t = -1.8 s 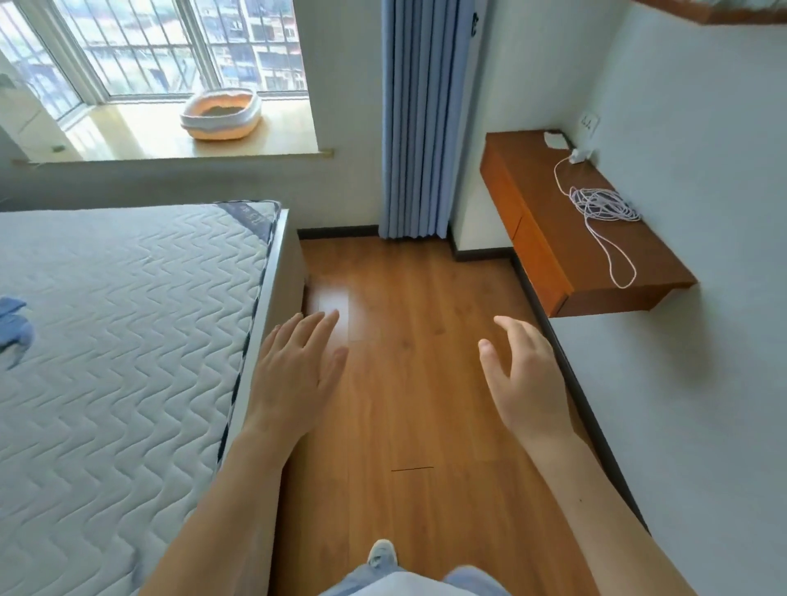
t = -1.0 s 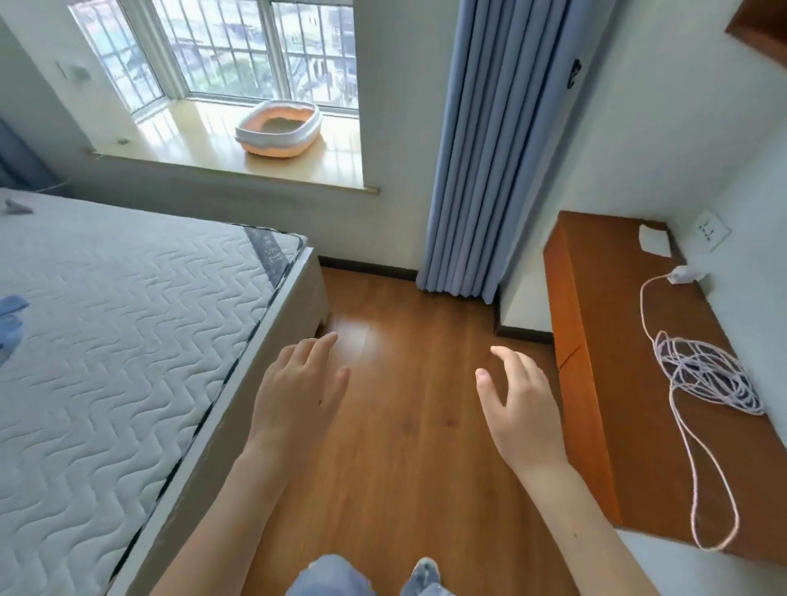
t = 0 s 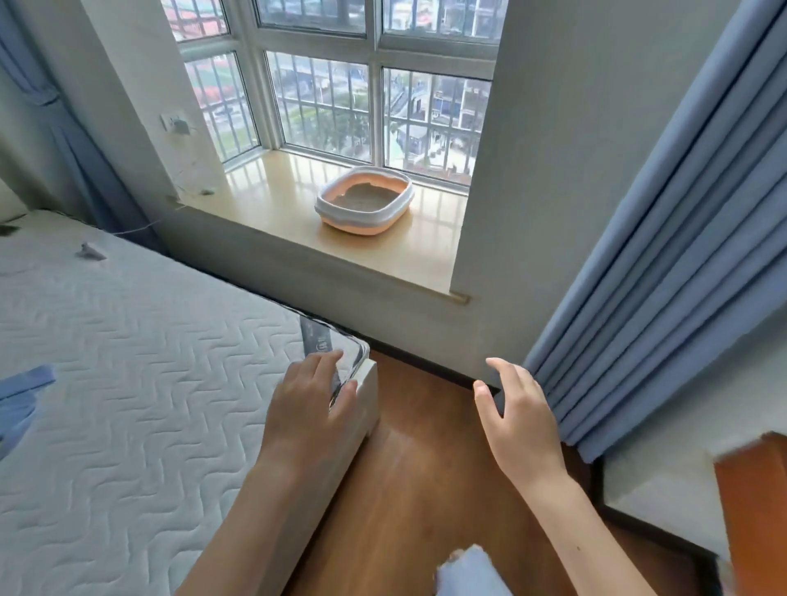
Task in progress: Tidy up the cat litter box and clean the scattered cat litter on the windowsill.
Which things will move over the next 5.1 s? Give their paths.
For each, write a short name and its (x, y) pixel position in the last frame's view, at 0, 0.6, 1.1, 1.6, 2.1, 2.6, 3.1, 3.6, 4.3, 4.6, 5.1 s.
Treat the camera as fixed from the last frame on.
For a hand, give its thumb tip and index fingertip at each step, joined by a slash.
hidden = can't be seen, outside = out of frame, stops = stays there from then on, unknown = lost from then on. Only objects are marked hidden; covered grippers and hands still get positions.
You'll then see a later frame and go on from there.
orange and white litter box: (365, 200) (365, 200) (365, 200) (365, 200) (365, 200) (365, 200) (365, 199) (371, 211) (378, 202) (385, 197) (391, 195)
left hand: (351, 379)/(342, 355) (391, 226)/(378, 224) (373, 191)/(362, 194) (357, 153)/(349, 160) (345, 154)/(339, 152) (311, 144)/(310, 142) (326, 183)/(330, 182) (338, 211)/(335, 212) (347, 200)/(343, 202) (352, 195)/(349, 197) (354, 192)/(354, 192)
right hand: (479, 381)/(486, 359) (463, 219)/(461, 214) (426, 188)/(425, 184) (413, 155)/(415, 152) (399, 154)/(401, 152) (355, 158)/(361, 153) (341, 198)/(351, 191) (340, 215)/(351, 218) (349, 204)/(362, 209) (353, 199)/(364, 202) (354, 195)/(363, 199)

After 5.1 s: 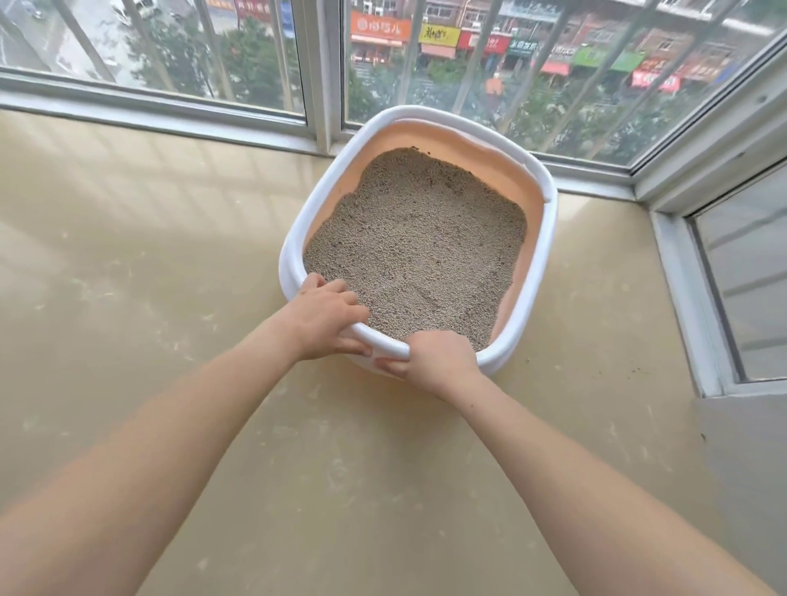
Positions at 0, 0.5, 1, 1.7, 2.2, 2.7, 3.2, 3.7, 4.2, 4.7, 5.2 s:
orange and white litter box: (418, 241) (419, 243) (393, 248) (450, 253) (522, 249) (574, 246) (607, 246) (611, 249) (624, 261) stops
left hand: (373, 349)/(358, 324) (437, 370)/(417, 345) (530, 313)/(512, 304) (550, 344)/(527, 334) (571, 354)/(555, 337) (589, 345)/(580, 328) (600, 338)/(597, 321) (603, 341)/(589, 317) (552, 389)/(538, 370) (531, 368)/(526, 360) (534, 360)/(528, 363)
right hand: (375, 358)/(411, 359) (458, 386)/(444, 348) (545, 259)/(531, 258) (570, 324)/(578, 300) (591, 337)/(617, 324) (615, 336)/(652, 329) (628, 333)/(668, 331) (628, 333)/(668, 332) (673, 402)/(685, 371) (614, 416)/(620, 386) (625, 413)/(620, 392)

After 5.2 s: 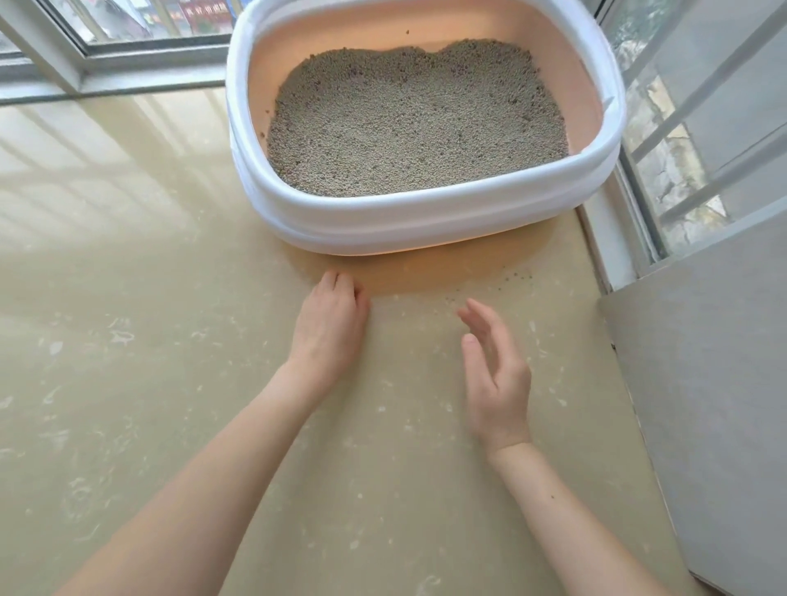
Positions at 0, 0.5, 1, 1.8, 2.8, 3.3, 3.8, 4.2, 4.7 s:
loose cat litter granules: (516, 276) (516, 276) (513, 375) (509, 373) (568, 351) stops
left hand: (355, 293)/(352, 298) (482, 347)/(478, 345) (404, 286)/(399, 276) (432, 316)/(414, 281) (511, 297)/(483, 264) (537, 282)/(546, 257) (519, 285)/(513, 295) (521, 267)/(518, 276) (492, 301)/(469, 275)
right hand: (470, 337)/(464, 309) (478, 322)/(435, 304) (509, 335)/(464, 319) (514, 329)/(460, 315) (568, 317)/(527, 290) (583, 317)/(532, 290) (584, 314)/(531, 292) (586, 315)/(534, 292) (572, 316)/(529, 291)

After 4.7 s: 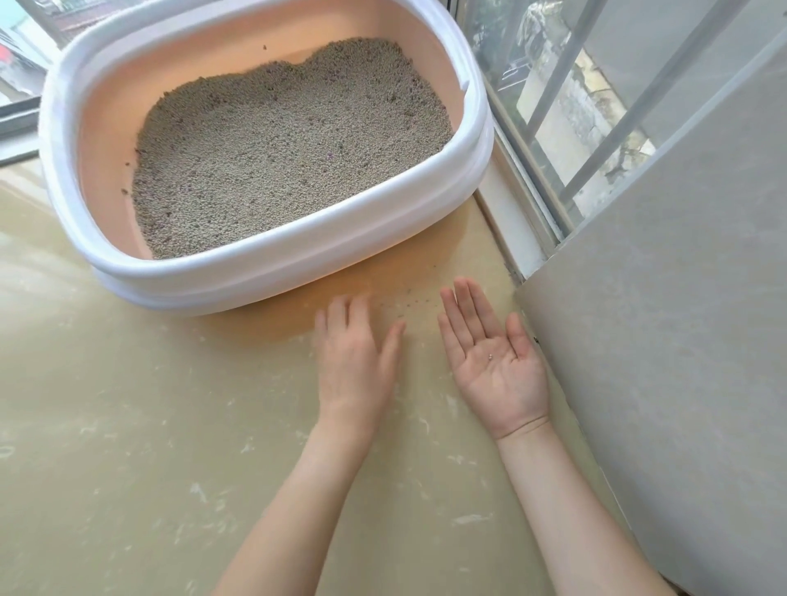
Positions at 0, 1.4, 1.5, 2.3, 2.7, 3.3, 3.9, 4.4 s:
loose cat litter granules: (491, 359) (487, 361) (486, 361) (487, 358) (499, 366) (505, 374) stops
left hand: (398, 322)/(371, 297) (376, 326)/(364, 299) (377, 330)/(363, 304) (436, 309)/(433, 312) (416, 298)/(419, 294) (408, 290)/(405, 295) (471, 303)/(467, 314) (419, 280)/(423, 276)
right hand: (489, 317)/(441, 299) (488, 314)/(437, 299) (488, 315)/(436, 298) (494, 308)/(436, 299) (483, 322)/(453, 305) (501, 321)/(456, 305) (505, 326)/(455, 311) (490, 324)/(451, 308)

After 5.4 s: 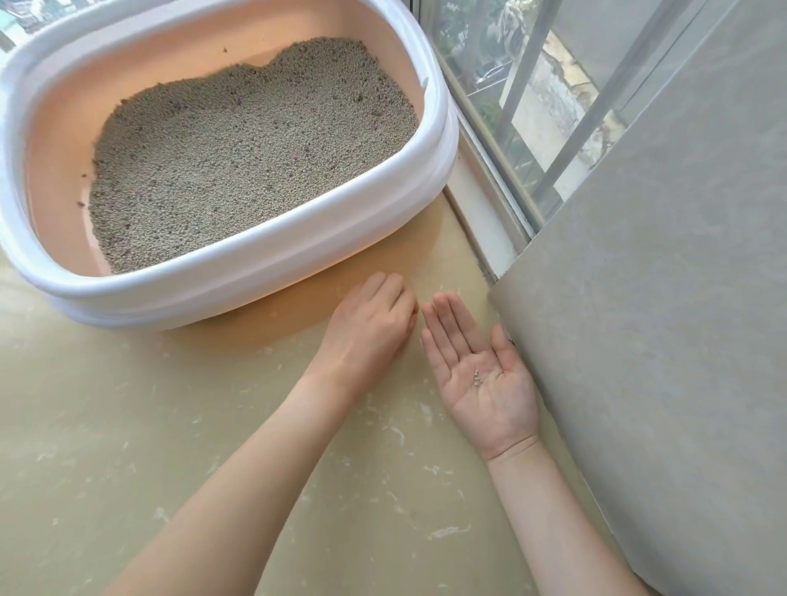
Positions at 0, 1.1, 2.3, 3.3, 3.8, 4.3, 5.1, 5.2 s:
left hand: (407, 303)/(396, 314) (464, 364)/(459, 372) (367, 295)/(362, 303) (373, 311)/(379, 306) (380, 302)/(380, 310) (394, 337)/(393, 344) (354, 299)/(349, 305) (365, 283)/(358, 288)
right hand: (475, 327)/(424, 310) (468, 330)/(427, 316) (473, 329)/(421, 311) (471, 329)/(419, 312) (466, 329)/(420, 313) (452, 335)/(418, 316) (458, 332)/(418, 313) (462, 333)/(418, 313)

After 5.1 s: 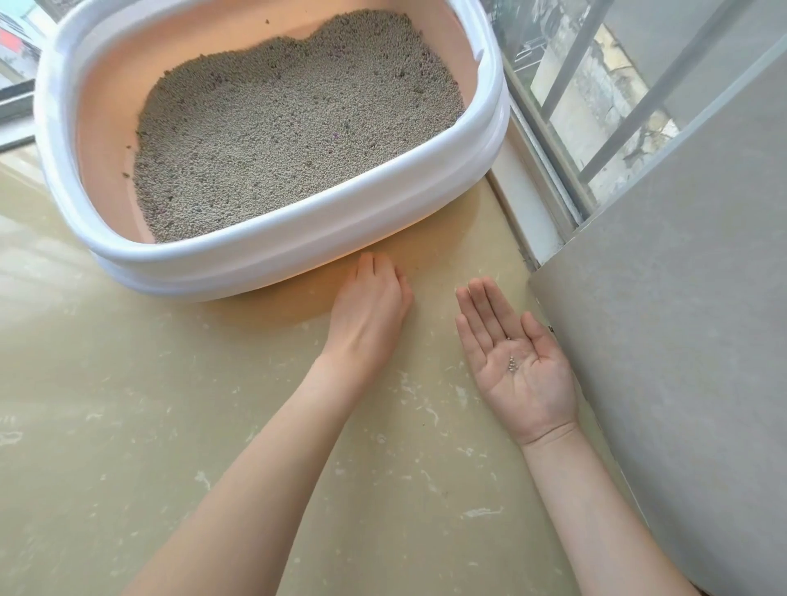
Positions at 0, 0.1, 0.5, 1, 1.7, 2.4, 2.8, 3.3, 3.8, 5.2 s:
loose cat litter granules: (512, 365) (511, 364) (512, 365) (513, 372) (515, 385) outside hidden hidden hidden hidden
left hand: (391, 279)/(385, 285) (403, 264)/(395, 268) (399, 265)/(397, 244) (515, 344)/(497, 354) (381, 317)/(368, 290) (144, 393)/(284, 342) unknown
right hand: (496, 316)/(455, 296) (499, 318)/(455, 296) (500, 318)/(455, 295) (500, 323)/(460, 303) (487, 345)/(473, 306) unknown

